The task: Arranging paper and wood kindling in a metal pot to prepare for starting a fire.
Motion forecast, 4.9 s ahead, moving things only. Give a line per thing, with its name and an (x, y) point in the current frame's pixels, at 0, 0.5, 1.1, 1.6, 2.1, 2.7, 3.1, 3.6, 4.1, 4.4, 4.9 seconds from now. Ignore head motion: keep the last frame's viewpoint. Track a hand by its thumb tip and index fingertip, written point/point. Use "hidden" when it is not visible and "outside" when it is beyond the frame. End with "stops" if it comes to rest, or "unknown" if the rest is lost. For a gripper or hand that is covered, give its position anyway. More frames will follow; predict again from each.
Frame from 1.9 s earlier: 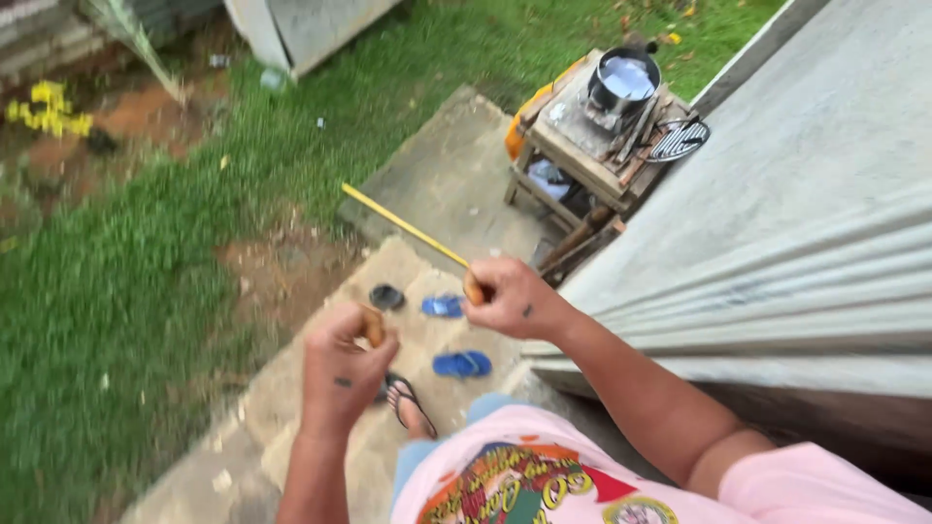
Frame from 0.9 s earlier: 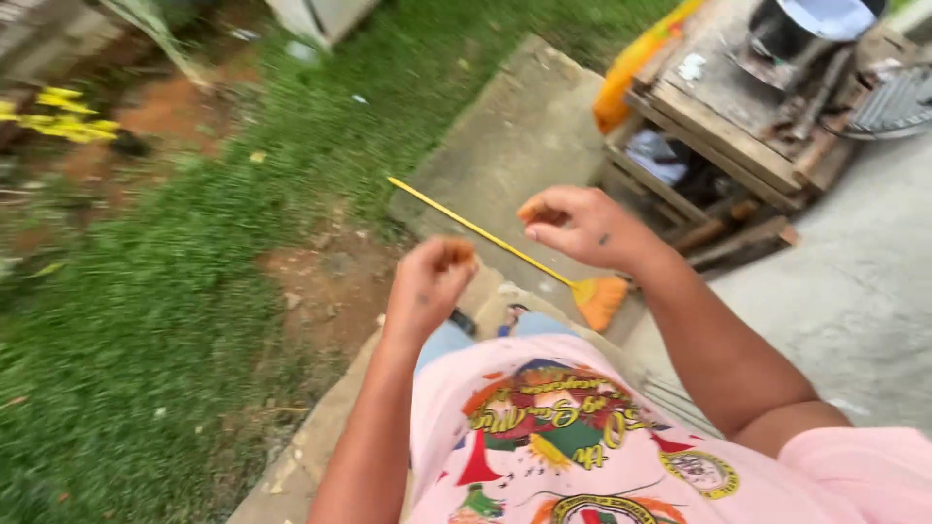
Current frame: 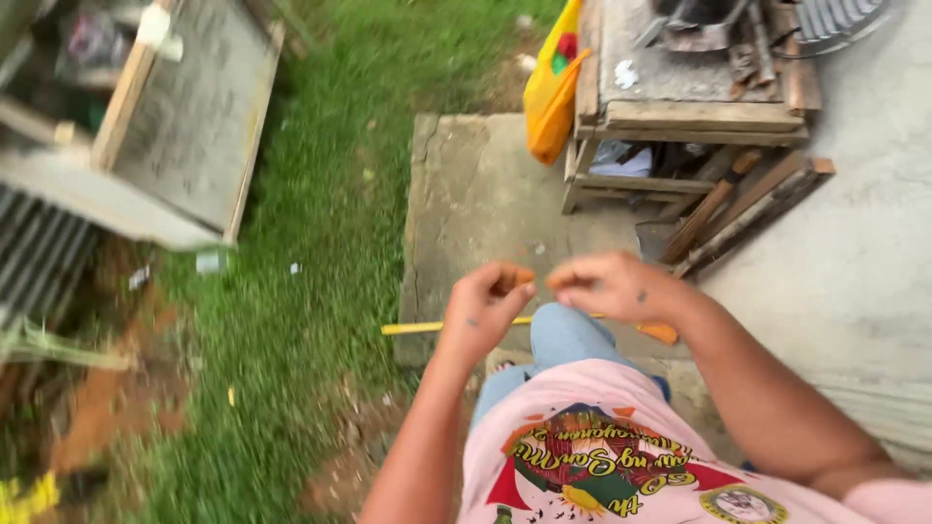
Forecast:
left hand: (529, 287)/(525, 277) (540, 252)/(538, 243) (694, 120)/(694, 118) (740, 60)/(741, 59) (730, 19)/(729, 19) (755, 12)/(750, 14) outside outside outside outside outside
right hand: (567, 301)/(552, 286) (572, 236)/(565, 215) (723, 127)/(716, 116) (763, 117)/(761, 114) (848, 18)/(848, 16) (881, 21)/(880, 19) outside outside outside outside outside

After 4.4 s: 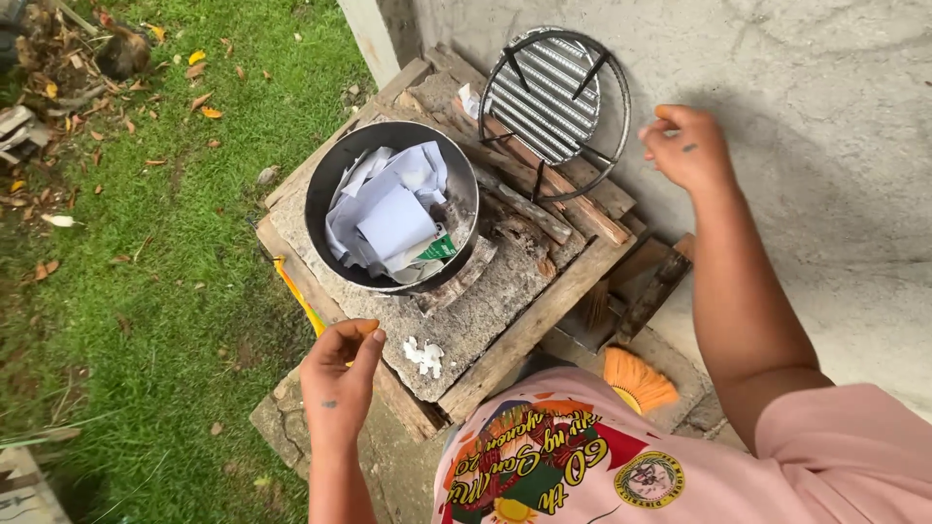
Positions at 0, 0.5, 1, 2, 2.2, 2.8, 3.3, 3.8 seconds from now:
bundle of white paper sheets: (389, 213) (389, 213) (389, 213) (389, 240) (397, 235) (390, 240) (379, 229) (382, 225)
left hand: (376, 334)/(373, 326) (370, 357)/(367, 348) (360, 373)/(355, 367) (338, 414)/(333, 407) stops
right hand: (645, 131)/(654, 112) (631, 113)/(629, 101) (434, 168)/(420, 145) (393, 202)/(380, 200) (403, 198)/(382, 195) (420, 276)/(373, 215) (387, 219)/(374, 198) (396, 219)/(374, 202)

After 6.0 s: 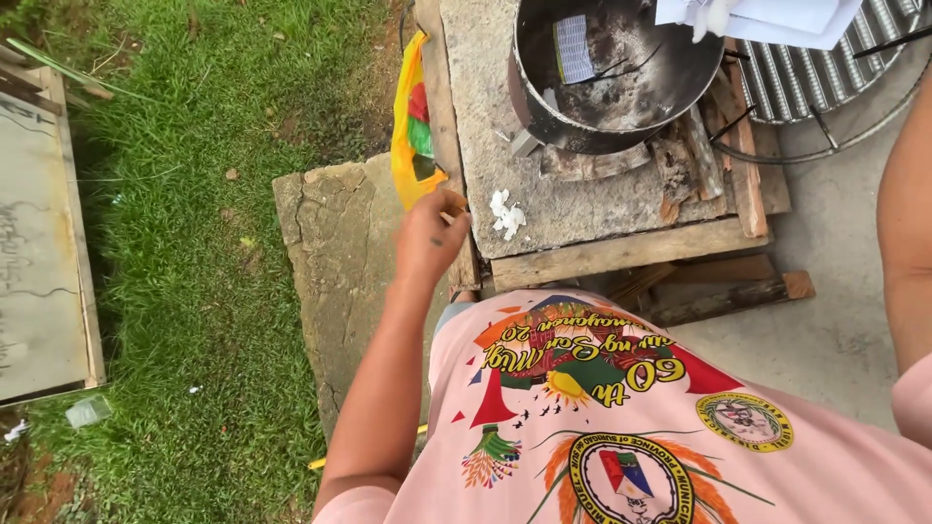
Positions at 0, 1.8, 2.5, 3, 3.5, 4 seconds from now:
bundle of white paper sheets: (757, 17) (836, 96) (784, 52) (523, 209) (523, 222) (527, 228)
crumpled white paper: hidden (867, 88) (803, 63) (549, 220) (549, 237) (557, 245)
left hand: (464, 214)/(459, 204) (491, 222)/(487, 214) (475, 240)/(471, 233) (471, 210)/(472, 179) (477, 226)/(478, 207) (481, 233)/(483, 216)
right hand: (780, 8)/(785, 5) outside (883, 30)/outside (569, 186)/(551, 159) (561, 204)/(543, 178) (565, 212)/(548, 187)

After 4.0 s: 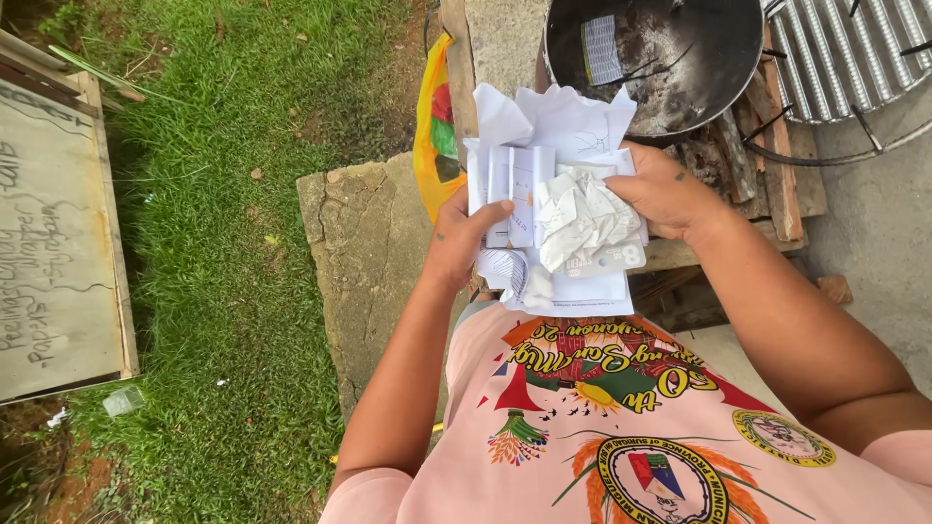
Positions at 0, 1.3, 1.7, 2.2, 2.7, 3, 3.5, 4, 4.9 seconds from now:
bundle of white paper sheets: (553, 201) (517, 228) (530, 227) (532, 228) (530, 232) (529, 214) (529, 217) (537, 205) (541, 203)
crumpled white paper: (584, 218) (525, 244) (535, 239) (538, 239) (532, 245) (542, 226) (544, 226) (547, 212) (579, 206)
left hand: (506, 206)/(507, 189) (527, 248)/(499, 216) (536, 239)/(503, 212) (532, 243)/(503, 224) (521, 250)/(498, 238) (529, 224)/(502, 205) (518, 224)/(492, 208) (508, 213)/(508, 211) (492, 215)/(486, 218)
right hand: (594, 184)/(575, 159) (545, 223)/(546, 206) (560, 227)/(569, 206) (565, 241)/(568, 222) (559, 244)/(553, 221) (567, 232)/(566, 204) (575, 247)/(578, 209) (562, 229)/(572, 201) (605, 218)/(619, 218)

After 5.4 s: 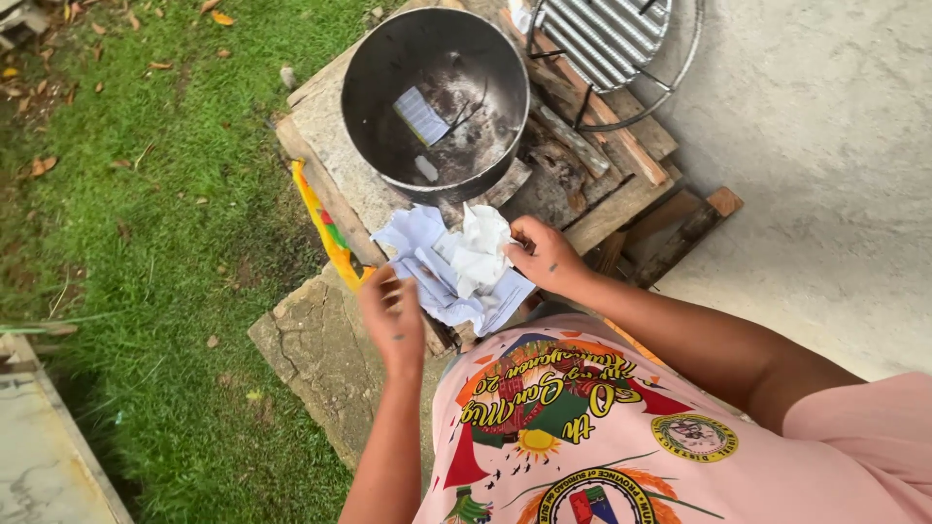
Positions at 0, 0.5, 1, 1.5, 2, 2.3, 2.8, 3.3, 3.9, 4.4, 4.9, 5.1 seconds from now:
crumpled white paper: (478, 249) (473, 250) (474, 259) (475, 252) (455, 268) (447, 257) (454, 251) stops
left hand: (408, 281)/(378, 271) (466, 274)/(455, 265) (471, 272)/(454, 242) (463, 272)/(451, 245) (446, 277)/(434, 265) (448, 272)/(398, 242) (447, 273)/(417, 249) (434, 264)/(404, 247) (435, 259)/(406, 242) unknown
right hand: (506, 247)/(514, 237) (503, 250)/(502, 240) (502, 251)/(497, 244) (508, 232)/(501, 223) (488, 266)/(484, 241) (491, 272)/(487, 238) (515, 251)/(511, 224) (540, 217)/(535, 200) (549, 215)/(542, 207) (558, 166)/(553, 158) (565, 184)/(560, 177) (581, 185)/(578, 177)

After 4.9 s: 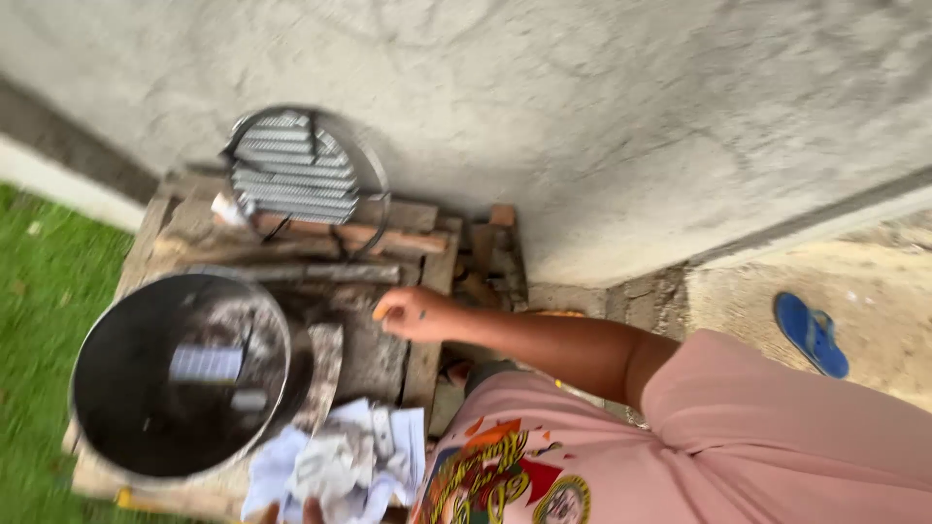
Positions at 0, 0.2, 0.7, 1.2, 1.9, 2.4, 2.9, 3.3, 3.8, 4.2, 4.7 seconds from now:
right hand: (387, 320)/(381, 315) (400, 311)/(394, 305) (412, 242)/(404, 236) (384, 276)/(376, 258) (382, 288)/(382, 267) (365, 164)/(361, 156) (406, 142)/(404, 131) (399, 138)/(395, 128) (223, 287)/(218, 278) (220, 338)/(214, 326) (243, 324)/(235, 309)

